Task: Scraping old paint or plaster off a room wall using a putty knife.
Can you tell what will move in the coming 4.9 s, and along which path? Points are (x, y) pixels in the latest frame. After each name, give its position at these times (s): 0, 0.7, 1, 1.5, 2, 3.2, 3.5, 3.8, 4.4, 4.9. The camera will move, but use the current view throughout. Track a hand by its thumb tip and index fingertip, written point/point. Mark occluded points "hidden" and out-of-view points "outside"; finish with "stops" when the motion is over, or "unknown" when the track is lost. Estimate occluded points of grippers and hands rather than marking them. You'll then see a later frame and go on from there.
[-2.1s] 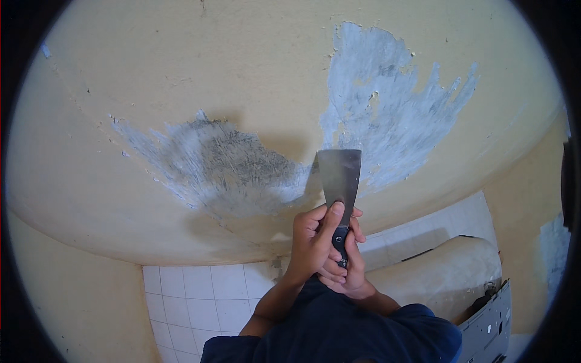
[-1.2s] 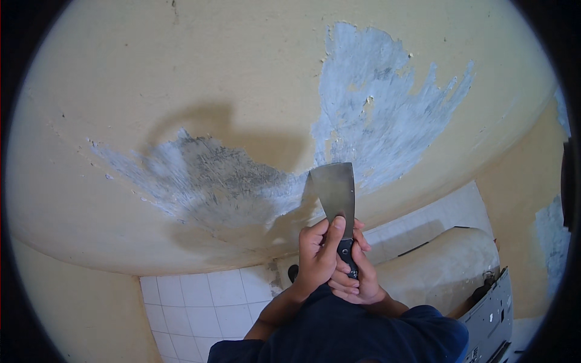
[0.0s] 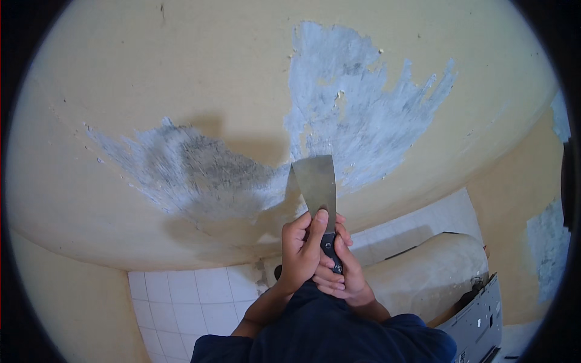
metal putty knife with black handle: (320, 203) (319, 199) (338, 210) (329, 213) (317, 210) (320, 204) (317, 205) (320, 207) (320, 200) (318, 201)
left hand: (322, 210)/(339, 220) (326, 208)/(340, 215) (338, 216)/(350, 222) (331, 221)/(345, 227) (318, 218)/(330, 227) (323, 210)/(334, 224) (320, 212)/(333, 229) (320, 214)/(333, 230) (321, 207)/(332, 222) (324, 209)/(335, 220)
right hand: (340, 234)/(331, 264) (344, 228)/(339, 256) (356, 232)/(344, 253) (349, 241)/(326, 238) (337, 240)/(315, 224) (336, 237)/(321, 213) (338, 234)/(322, 260) (336, 243)/(317, 240) (338, 232)/(324, 233) (339, 228)/(324, 238)

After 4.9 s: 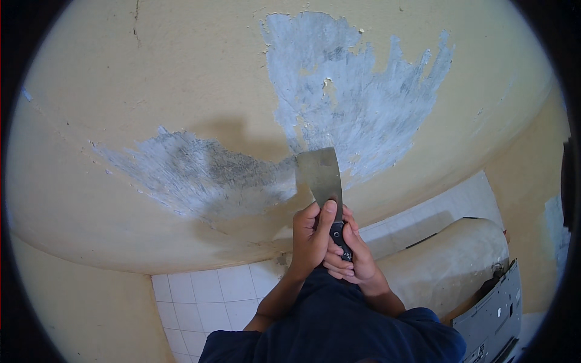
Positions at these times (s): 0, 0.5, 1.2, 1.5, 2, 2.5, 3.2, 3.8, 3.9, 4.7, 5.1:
metal putty knife with black handle: (326, 194) (326, 200) (300, 209) (302, 200) (318, 202) (317, 208) (288, 282) (318, 312) (315, 320) (305, 279) (314, 215)
left hand: (332, 202)/(345, 212) (324, 204)/(340, 220) (299, 210)/(311, 207) (296, 209)/(298, 190) (305, 206)/(322, 209) (299, 205)/(318, 211) (278, 265)/(282, 266) (314, 303)/(315, 303) (314, 314)/(315, 313) (305, 282)/(318, 273) (314, 217)/(336, 212)
right hand: (349, 221)/(334, 231) (345, 229)/(329, 246) (321, 222)/(311, 249) (316, 223)/(311, 231) (341, 225)/(334, 256) (338, 234)/(328, 265) (293, 284)/(298, 298) (317, 318)/(322, 321) (317, 329)/(322, 331) (316, 297)/(311, 314) (325, 248)/(312, 266)

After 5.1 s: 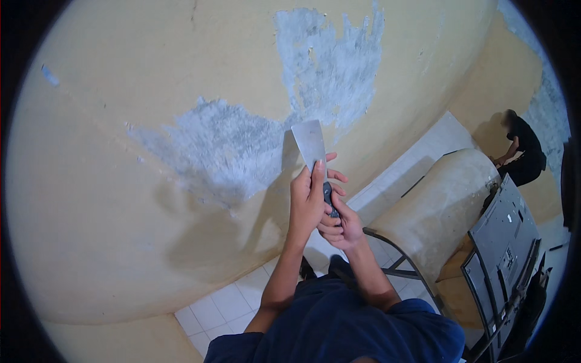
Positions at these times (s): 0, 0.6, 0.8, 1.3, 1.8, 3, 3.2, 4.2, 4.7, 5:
metal putty knife with black handle: (318, 163) (304, 153) (306, 159) (309, 146) (304, 158) (315, 153) (319, 151) (318, 156) (314, 153) (329, 156)
left hand: (319, 162)/(334, 156) (305, 155)/(324, 154) (305, 158)/(326, 163) (309, 150)/(334, 161) (308, 156)/(325, 162) (309, 142)/(325, 145) (310, 135)/(327, 138) (319, 145)/(331, 153) (314, 140)/(328, 150) (329, 145)/(322, 135)
right hand: (336, 190)/(331, 210) (325, 181)/(327, 199) (326, 182)/(327, 199) (332, 180)/(334, 200) (324, 185)/(327, 201) (338, 171)/(344, 197) (343, 165)/(351, 191) (341, 176)/(342, 207) (337, 174)/(335, 205) (347, 174)/(341, 202)

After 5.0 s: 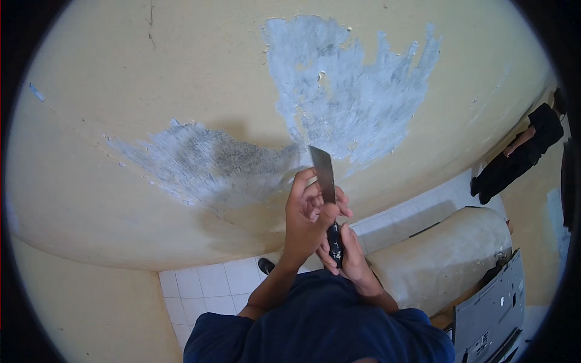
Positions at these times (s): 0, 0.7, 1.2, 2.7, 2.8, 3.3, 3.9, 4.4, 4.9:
metal putty knife with black handle: (329, 198) (317, 192) (326, 195) (260, 296) (260, 294) (288, 255) (313, 182) (308, 183) (301, 165)
left hand: (330, 189)/(329, 172) (308, 184)/(331, 183) (320, 187)/(338, 188) (266, 296)/(273, 296) (267, 295)/(275, 293) (281, 262)/(317, 257) (313, 181)/(333, 187) (308, 184)/(326, 185) (288, 175)/(335, 176)
right hand: (343, 221)/(327, 247) (335, 225)/(329, 252) (339, 222)/(328, 247) (264, 313)/(267, 320) (267, 310)/(266, 318) (309, 265)/(302, 293) (336, 205)/(328, 235) (333, 200)/(316, 223) (348, 189)/(313, 217)

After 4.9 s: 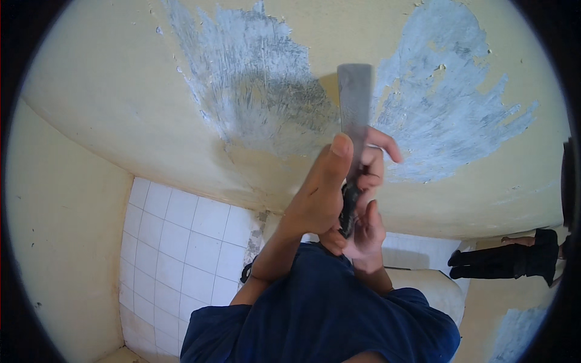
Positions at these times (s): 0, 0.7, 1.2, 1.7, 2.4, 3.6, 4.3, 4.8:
metal putty knife with black handle: (354, 141) (348, 163) (338, 161) (338, 164) (344, 164) (347, 166) (348, 169) (350, 151)
left hand: (347, 140)/(383, 172) (344, 163)/(366, 174) (338, 165)/(351, 193) (340, 162)/(351, 189) (342, 165)/(352, 191) (349, 170)/(359, 195) (350, 170)/(359, 200) (350, 158)/(361, 193)
right hand: (380, 193)/(329, 200) (362, 199)/(349, 231) (347, 198)/(334, 228) (347, 193)/(331, 224) (351, 197)/(332, 227) (353, 203)/(333, 231) (356, 203)/(334, 233) (358, 198)/(332, 229)

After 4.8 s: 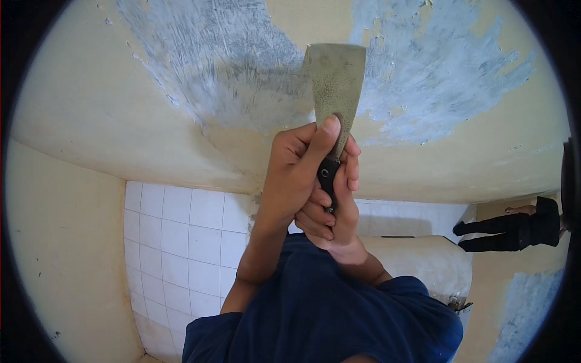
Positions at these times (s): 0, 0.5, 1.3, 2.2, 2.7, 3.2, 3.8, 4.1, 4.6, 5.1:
metal putty knife with black handle: (334, 116) (336, 133) (321, 132) (339, 133) (335, 135) (339, 128) (312, 220) (301, 196) (307, 177) (358, 133)
left hand: (334, 123)/(352, 161) (332, 130)/(351, 166) (316, 131)/(339, 159) (341, 125)/(361, 127) (346, 128)/(351, 135) (352, 116)/(353, 129) (278, 235)/(271, 232) (269, 214)/(269, 208) (309, 188)/(323, 188) (349, 135)/(364, 147)
right hand: (350, 167)/(326, 205) (338, 181)/(325, 157) (340, 173)/(320, 201) (358, 172)/(344, 206) (344, 184)/(321, 216) (347, 168)/(325, 199) (313, 211)/(314, 224) (315, 210)/(314, 221) (332, 195)/(310, 204) (363, 172)/(342, 208)

